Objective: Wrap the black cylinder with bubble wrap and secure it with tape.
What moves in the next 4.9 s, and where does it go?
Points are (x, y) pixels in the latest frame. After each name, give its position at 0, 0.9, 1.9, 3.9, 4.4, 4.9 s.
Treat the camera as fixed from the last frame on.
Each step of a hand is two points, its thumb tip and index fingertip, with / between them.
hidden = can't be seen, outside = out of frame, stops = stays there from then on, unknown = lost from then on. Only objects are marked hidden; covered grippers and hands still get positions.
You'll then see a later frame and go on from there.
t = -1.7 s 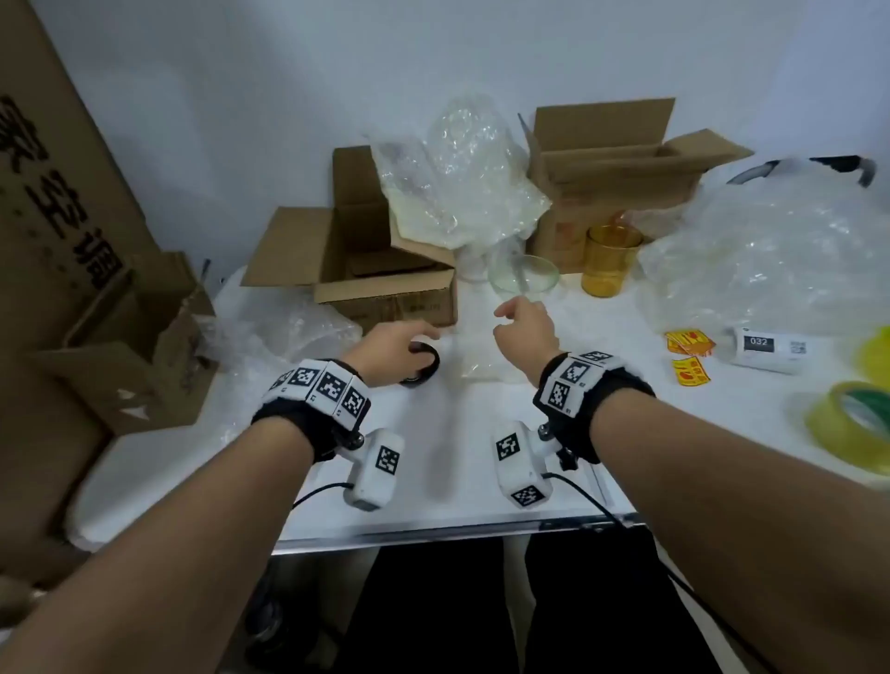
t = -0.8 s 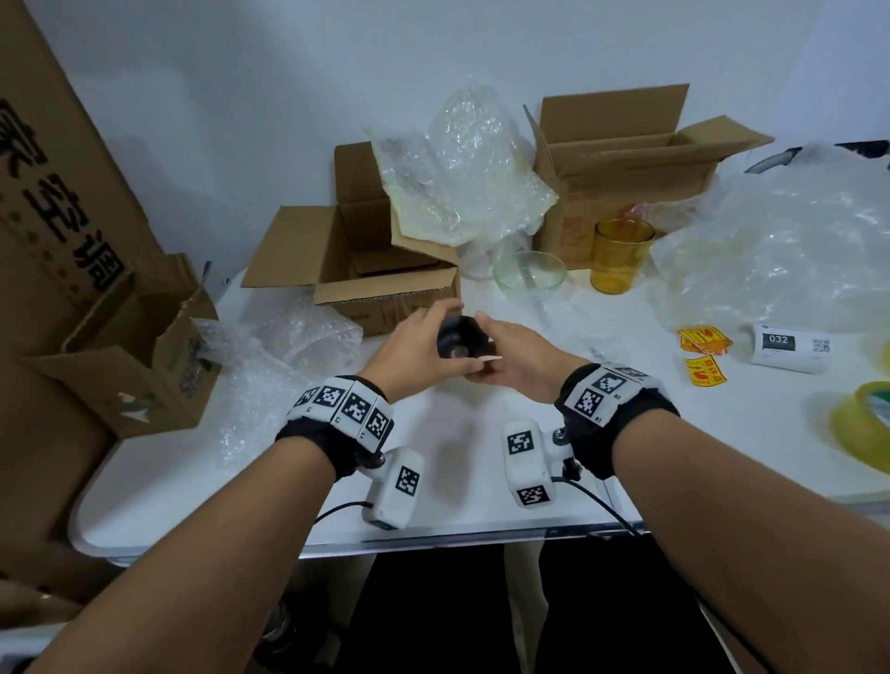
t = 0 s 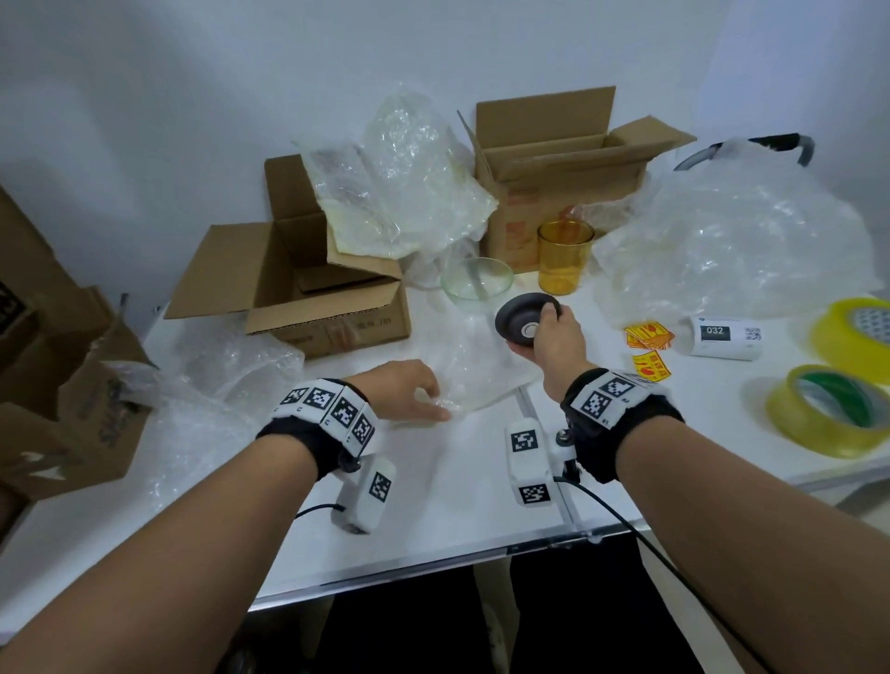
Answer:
black cylinder: (526, 318) (521, 326) (496, 325) (470, 369) (462, 379) (454, 389)
small bubble wrap sheet: (470, 361) (478, 368) (466, 361) (482, 376) (480, 376) (476, 383)
left hand: (446, 412)/(432, 403) (454, 365)/(447, 332) (425, 370)/(437, 342) (434, 359)/(425, 372) (424, 362)/(430, 373) (457, 374)/(461, 379)
right hand: (546, 305)/(537, 304) (536, 315)/(526, 314) (512, 298)/(505, 307) (509, 372)/(504, 356) unknown

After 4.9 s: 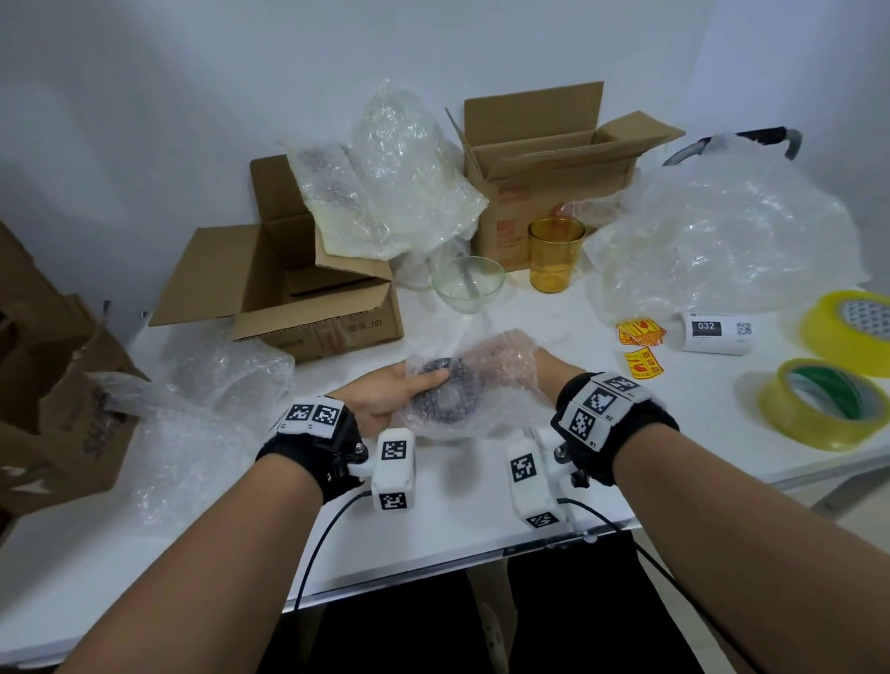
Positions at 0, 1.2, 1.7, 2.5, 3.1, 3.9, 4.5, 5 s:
black cylinder: (446, 391) (465, 405) (450, 399) (456, 399) (472, 373) (462, 371) (611, 352) (618, 359)
small bubble wrap sheet: (467, 385) (464, 390) (453, 399) (447, 403) (472, 374) (462, 373) (618, 360) (623, 365)
yellowish tape roll with green core: (823, 402) (823, 402) (823, 402) (823, 402) (823, 402) (823, 402) (823, 402) (778, 365)
left hand: (449, 376)/(453, 380) (441, 379)/(444, 351) (410, 382)/(432, 374) (428, 330)/(423, 340) (456, 379)/(460, 373) (460, 374)/(460, 347) (604, 357)/(595, 329) (614, 363)/(608, 335)
right hand: (477, 352)/(466, 361) (460, 358)/(464, 363) (503, 374)/(473, 371) (473, 404)/(480, 402) (471, 339)/(459, 361) (474, 363)/(471, 355) (746, 378)/(769, 343) (776, 385)/(771, 373)

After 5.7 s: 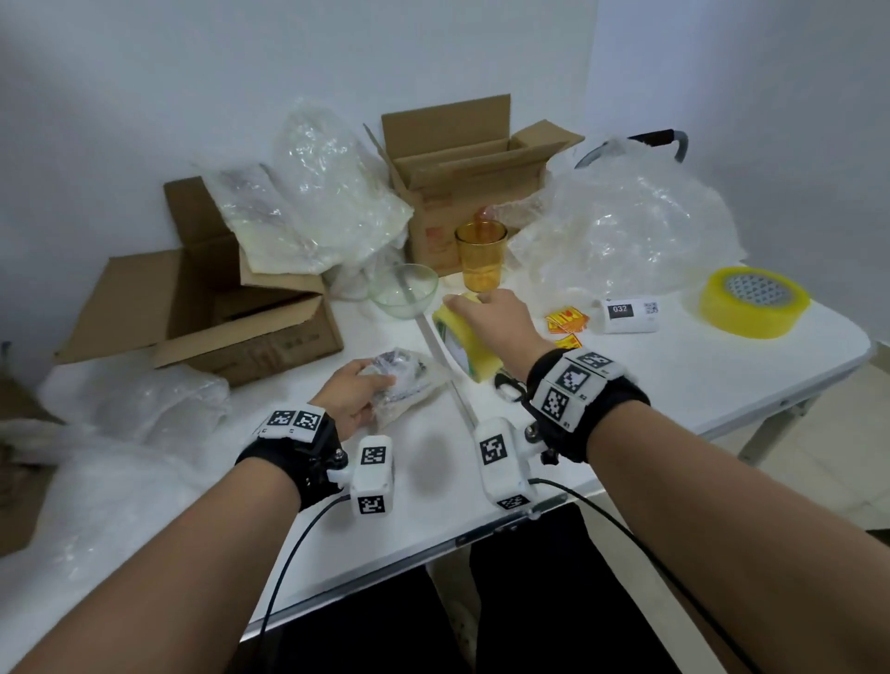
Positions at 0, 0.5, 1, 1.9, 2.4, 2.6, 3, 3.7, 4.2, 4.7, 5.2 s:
black cylinder: (399, 375) (383, 384) hidden hidden hidden hidden hidden hidden hidden hidden hidden
small bubble wrap sheet: (406, 379) (383, 388) (378, 399) (392, 404) stops
yellowish tape roll with green core: (466, 339) (429, 356) (424, 381) (428, 380) (430, 383) (429, 379) (427, 377) (433, 378) (427, 374) (432, 378) (402, 357)
left hand: (392, 378)/(388, 363) (374, 380)/(369, 363) (375, 387)/(381, 364) (415, 409)/(399, 359) (375, 366)/(384, 357) (378, 368)/(390, 360) (379, 329)/(394, 348) (399, 344)/(401, 353) (378, 350)/(385, 350) (385, 341)/(382, 355) (362, 350)/(369, 368)
right hand: (447, 295)/(482, 316) (389, 306)/(414, 315) (395, 331)/(419, 343) (394, 335)/(416, 347) (391, 343)/(416, 342) (391, 339)/(416, 338) (378, 333)/(416, 328) (383, 317)/(424, 327) (390, 314)/(423, 330) (395, 319)/(424, 342) (389, 316)/(403, 332)

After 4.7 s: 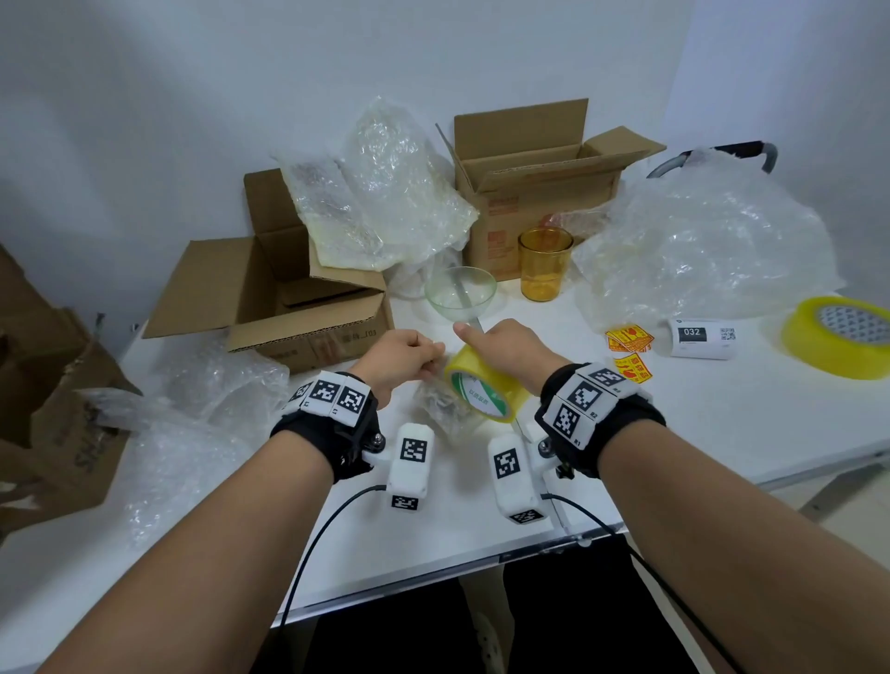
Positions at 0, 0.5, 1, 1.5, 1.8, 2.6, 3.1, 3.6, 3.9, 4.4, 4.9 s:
small bubble wrap sheet: (444, 403) (445, 402) (438, 399) (444, 397) (449, 401) (445, 393) (440, 385) (437, 377) stops
yellowish tape roll with green core: (484, 385) (457, 360) (450, 360) (456, 358) (456, 361) (463, 361) (458, 356) (463, 354) (467, 350) (464, 356) (476, 368)
left hand: (443, 344)/(439, 357) (418, 350)/(423, 368) (412, 385)/(414, 377) (429, 394)/(440, 370) (472, 417)/(432, 358) (460, 410)/(443, 352) (479, 418)/(418, 330) (466, 398)/(439, 344) (452, 397)/(446, 344) (454, 392)/(445, 347) (447, 390)/(448, 354)
right hand: (457, 323)/(481, 347) (451, 319)/(462, 335) (436, 319)/(458, 335) (451, 313)/(470, 344) (467, 303)/(472, 347) (471, 307)/(473, 355) (469, 303)/(474, 347) (479, 309)/(479, 345) (479, 301)/(482, 338) (473, 305)/(468, 333) (479, 311)/(488, 337)

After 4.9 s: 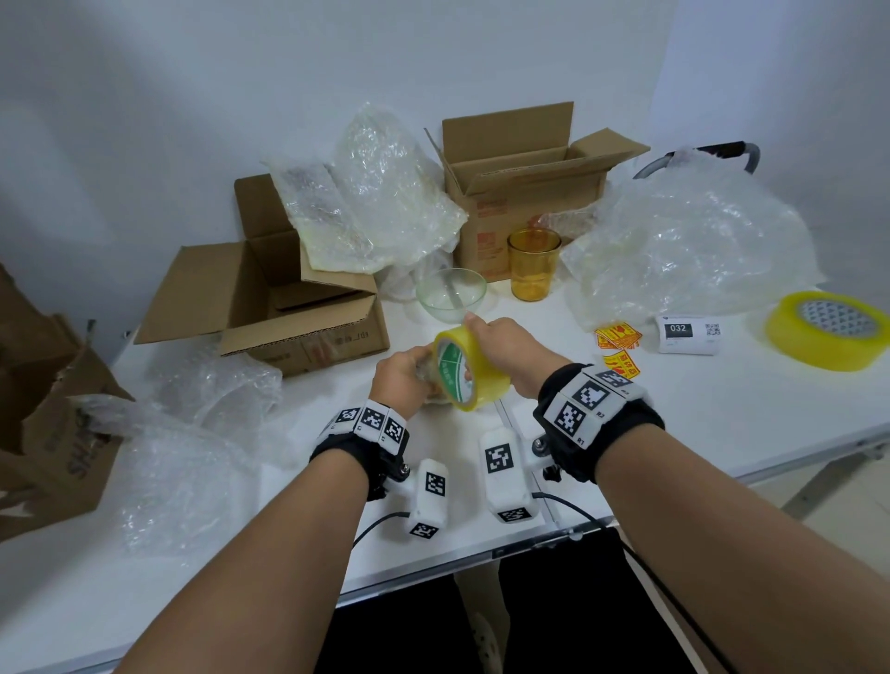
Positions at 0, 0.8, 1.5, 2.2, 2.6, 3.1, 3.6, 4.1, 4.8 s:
small bubble wrap sheet: (431, 375) (433, 356) (438, 343) (427, 381) (430, 367) (440, 323) (438, 310) (438, 293) (455, 297)
yellowish tape roll with green core: (467, 367) (475, 400) (479, 390) (477, 404) (479, 398) (494, 396) (476, 388) (456, 361) (468, 370)
black-handled scissors: hidden hidden hidden hidden hidden (553, 393) (553, 393) (553, 393) (557, 375)
left hand: (439, 390)/(440, 354) (438, 379)/(409, 353) (421, 358)/(423, 341) (455, 358)/(422, 348) (452, 354)/(423, 345) (470, 333)/(429, 310) (460, 335)/(431, 302) (450, 319)/(433, 276) (464, 326)/(460, 287)
right hand: (468, 311)/(478, 337) (458, 356)/(472, 368) (465, 353)/(471, 363) (451, 357)/(468, 383) (465, 362)/(473, 366) (477, 350)/(491, 356) (465, 361)/(469, 372) (538, 351)/(531, 351) (564, 395)/(576, 391)

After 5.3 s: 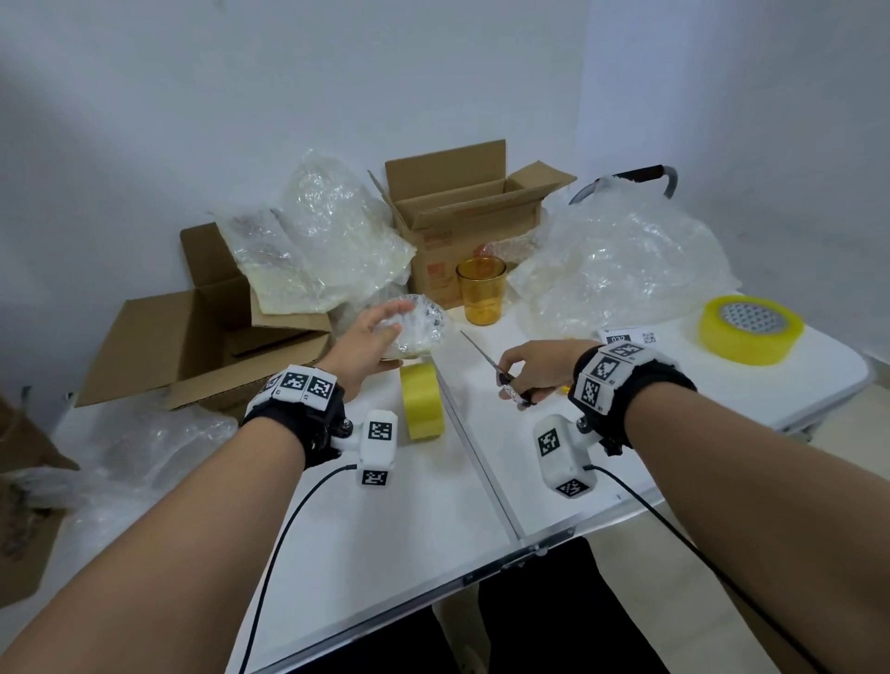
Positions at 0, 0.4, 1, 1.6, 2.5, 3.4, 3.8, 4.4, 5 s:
small bubble wrap sheet: (416, 325) (419, 325) (425, 327) (422, 329) (406, 317) (383, 326) (376, 341) (385, 373) hidden
black-handled scissors: (501, 372) (489, 367) (456, 360) (456, 359) (456, 370) (453, 374) stops
left hand: (402, 325)/(418, 304) (400, 323)/(423, 303) (402, 327)/(425, 307) (401, 326)/(425, 311) (388, 323)/(389, 297) (407, 354)/(366, 308) (390, 364)/(366, 340) (381, 382)/(384, 349) (422, 358)/(417, 345)
right hand: (503, 398)/(505, 391) (482, 388)/(491, 379) (453, 385)/(455, 378) (454, 385)/(465, 376) (445, 392)/(463, 386) (441, 392)/(459, 388) stops

